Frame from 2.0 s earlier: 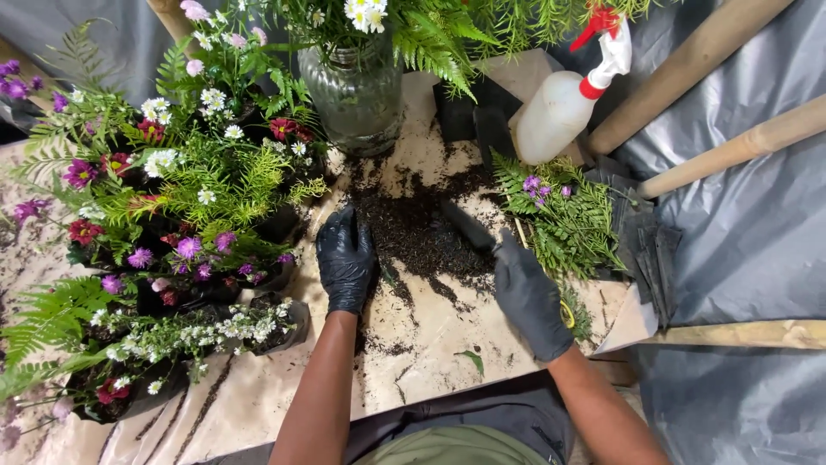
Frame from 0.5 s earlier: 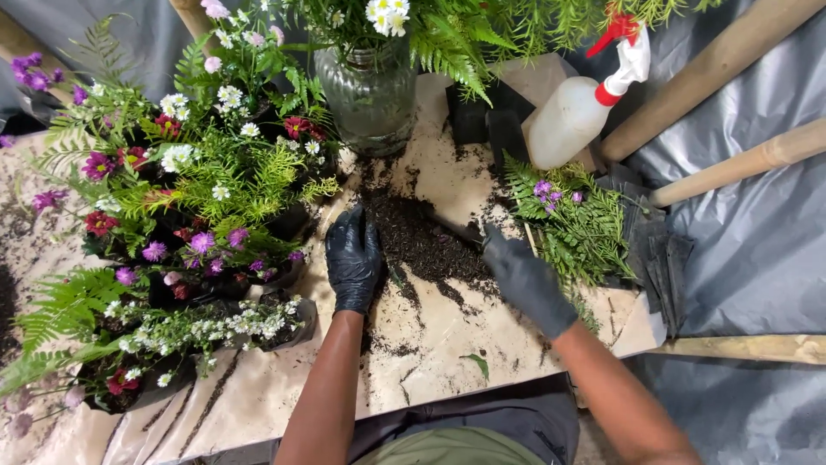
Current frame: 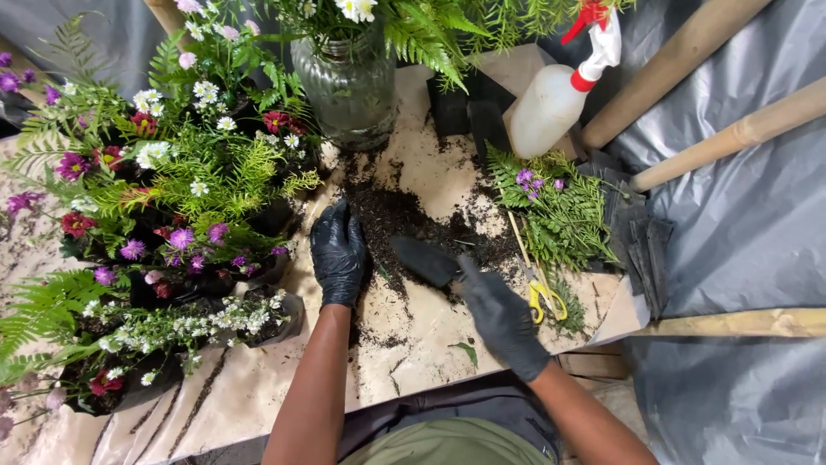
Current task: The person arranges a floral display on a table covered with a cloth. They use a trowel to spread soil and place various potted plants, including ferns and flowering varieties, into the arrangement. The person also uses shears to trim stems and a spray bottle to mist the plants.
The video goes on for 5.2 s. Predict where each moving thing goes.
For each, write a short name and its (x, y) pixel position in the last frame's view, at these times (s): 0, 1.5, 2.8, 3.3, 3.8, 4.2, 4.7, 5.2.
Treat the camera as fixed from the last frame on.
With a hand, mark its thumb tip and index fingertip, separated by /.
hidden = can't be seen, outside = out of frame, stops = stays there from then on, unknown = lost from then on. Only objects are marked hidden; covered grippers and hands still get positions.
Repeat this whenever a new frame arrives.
black hand trowel: (432, 264) (432, 279) (432, 279) (432, 279) (436, 272) (425, 175) (379, 158) (390, 195)
left hand: (357, 216)/(346, 203) (362, 217)/(349, 202) (363, 217)/(349, 203) (363, 218)/(349, 202) (360, 219)/(347, 203) (358, 217)/(346, 202) (349, 219)/(335, 202) (340, 217)/(320, 197)
right hand: (469, 292)/(466, 256) (584, 218)/(596, 205) (538, 239)/(538, 240) (509, 264)/(508, 253) (469, 292)/(469, 278) (454, 199)/(455, 175) (413, 172)/(404, 151) (424, 200)/(410, 177)

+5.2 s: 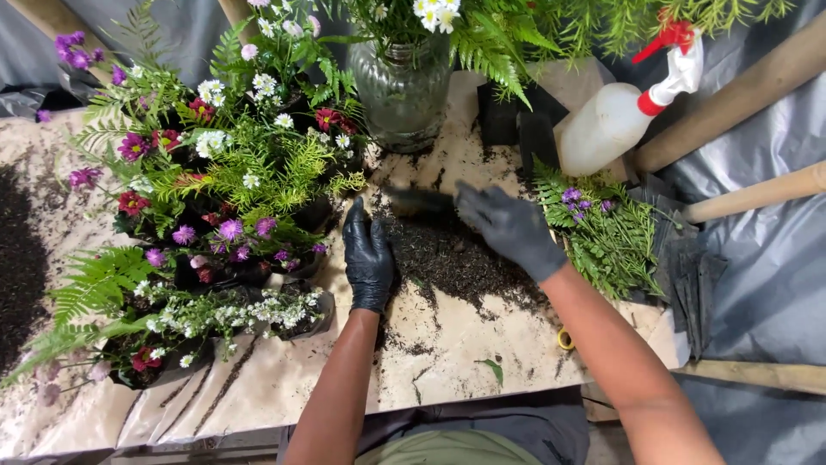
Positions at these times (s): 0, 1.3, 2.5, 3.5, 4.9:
black hand trowel: (429, 203) (468, 186) (614, 300) (627, 358) (627, 358)
thin wooden stick: (556, 259) (556, 259) (556, 259) (556, 259) (471, 263)
left hand: (377, 220)/(359, 198) (386, 225)/(382, 207) (519, 227)/(525, 217) (520, 271)/(518, 257) (489, 268)/(499, 267)
right hand: (464, 211)/(452, 187) (481, 216)/(483, 204) (559, 342)/(585, 307) (560, 316)/(593, 300) (548, 272)/(556, 274)

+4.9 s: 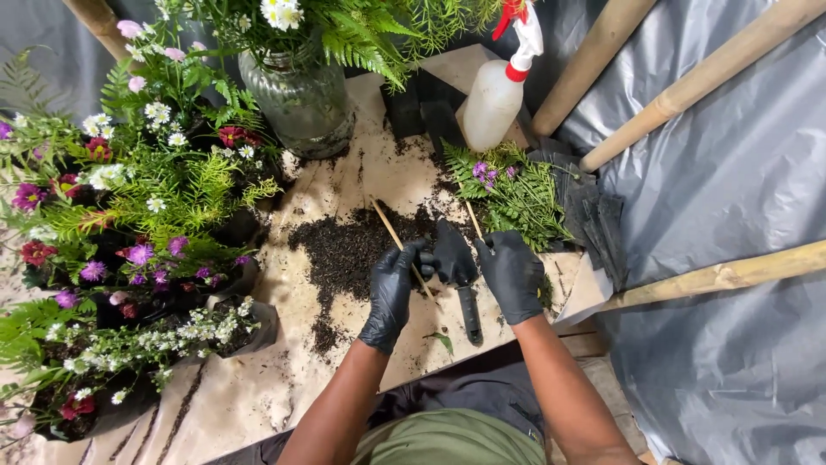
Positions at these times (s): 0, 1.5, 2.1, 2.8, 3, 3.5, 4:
bunch of fern and purple flower cuttings: (508, 194) (501, 191) (460, 213) (422, 224) (422, 224) (429, 217) (407, 222)
thin wooden stick: (475, 223) (394, 241) hidden hidden hidden hidden hidden
left hand: (414, 244)/(425, 243) (428, 238)/(437, 234) (456, 214)/(455, 227) (436, 215)/(393, 232) (435, 216)/(392, 233) (451, 199)/(407, 220) (435, 202)/(393, 219)
right hand: (479, 242)/(487, 243) (519, 218)/(527, 189) (480, 260)/(469, 235) (489, 223)/(501, 217) (475, 224)/(498, 221) (469, 230)/(474, 229) (524, 232)/(539, 220)

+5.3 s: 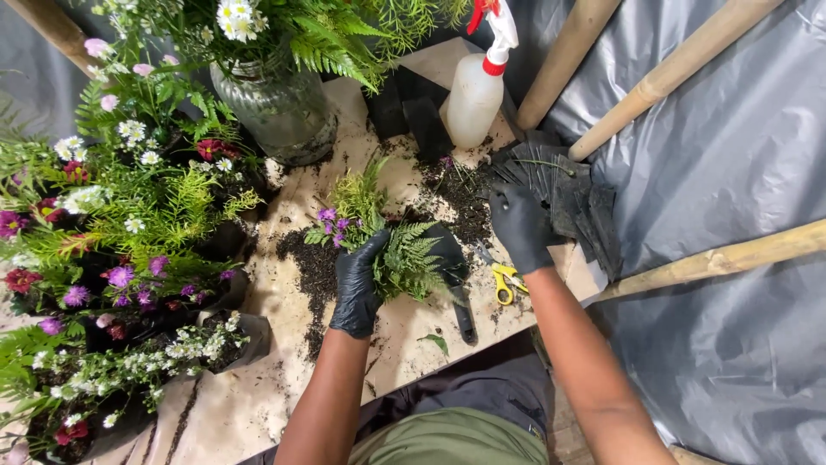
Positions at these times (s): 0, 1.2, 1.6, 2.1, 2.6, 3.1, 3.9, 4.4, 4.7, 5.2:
bunch of fern and purple flower cuttings: (381, 235) (375, 211) (367, 231) (359, 233) (367, 217) (381, 230) (379, 221) (382, 232) (373, 233) (373, 233)
small pink flower stem: (447, 165) (447, 165) (447, 165) (442, 165) (387, 200) hidden hidden hidden hidden hidden
left hand: (392, 232)/(361, 235) (427, 203)/(381, 220) (389, 218)/(352, 226) (374, 229)/(349, 228) (404, 207)/(366, 218) (397, 234)/(378, 225) (407, 234)/(393, 224) (388, 236)/(377, 224) stops
right hand: (487, 194)/(491, 193) (399, 244)/(400, 233) (455, 175)/(460, 170) (446, 165)/(448, 166) (392, 212)/(394, 208) (539, 162)/(538, 146) (410, 238)/(403, 232) (529, 248)/(527, 242) (512, 290)/(528, 277) (502, 283)/(511, 276)

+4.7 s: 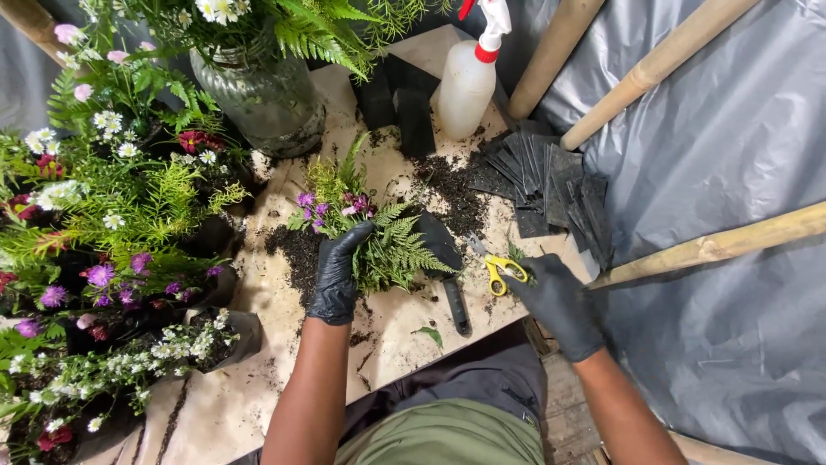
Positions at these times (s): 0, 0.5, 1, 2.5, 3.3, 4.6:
yellow-handled scissors: (497, 266) (484, 267) (532, 228) stops
bunch of fern and purple flower cuttings: (361, 225) (362, 224) (358, 227) (346, 232) (342, 233) (344, 225)
stack of black plastic planting bags: (578, 203) (578, 203) (578, 203) (579, 196) (581, 186) (533, 176)
small fern sprig: (518, 254) (518, 254) (518, 254) (518, 254) (518, 254) (381, 235)
left hand: (371, 227)/(359, 214) (375, 231)/(360, 217) (371, 231)/(360, 218) (361, 233)/(353, 226) (356, 235)/(347, 227) (372, 237)/(354, 228)
right hand: (502, 280)/(518, 266) (492, 272)/(501, 265) (542, 234)/(554, 233) (588, 216)/(599, 219) (601, 198)/(610, 202) (401, 249)/(406, 246)

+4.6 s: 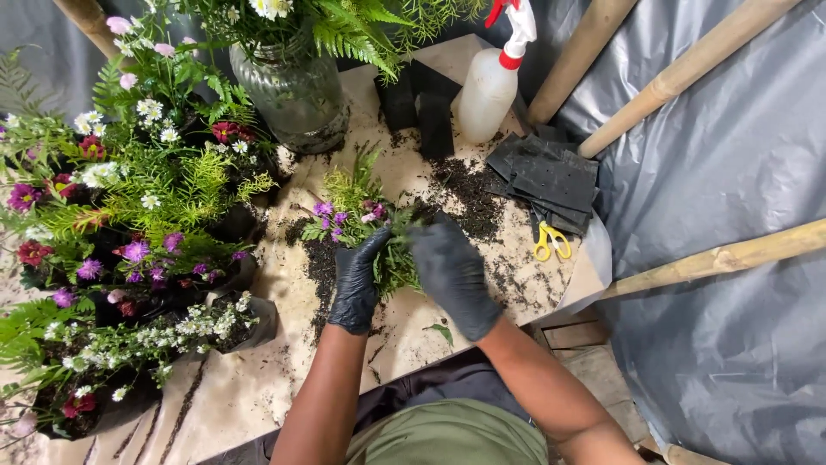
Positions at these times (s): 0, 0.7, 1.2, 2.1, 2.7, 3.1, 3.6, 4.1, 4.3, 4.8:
black hand trowel: hidden (457, 260) (473, 249) (494, 219) (470, 199) (432, 213) (481, 188) (423, 180) (425, 217) (453, 242)
bunch of fern and purple flower cuttings: (365, 220) (331, 224) (333, 221) (327, 225) (325, 230) (319, 229) (308, 231) stops
left hand: (393, 232)/(375, 224) (348, 221)/(329, 217) (348, 220)/(331, 214) (345, 228)/(329, 221) (341, 231)/(326, 227) (337, 233)/(321, 226) (327, 235)/(312, 227) (318, 236)/(301, 231) (311, 230)/(296, 232) (320, 230)/(305, 228)
right hand: (420, 245)/(425, 242) (448, 302)/(469, 273) (495, 286)/(495, 253) (502, 258)/(509, 229) (484, 235)/(482, 205) (482, 236)/(469, 214) (490, 231)/(500, 212) (444, 224)/(445, 194) (444, 250)/(451, 216) (459, 285)/(467, 249)

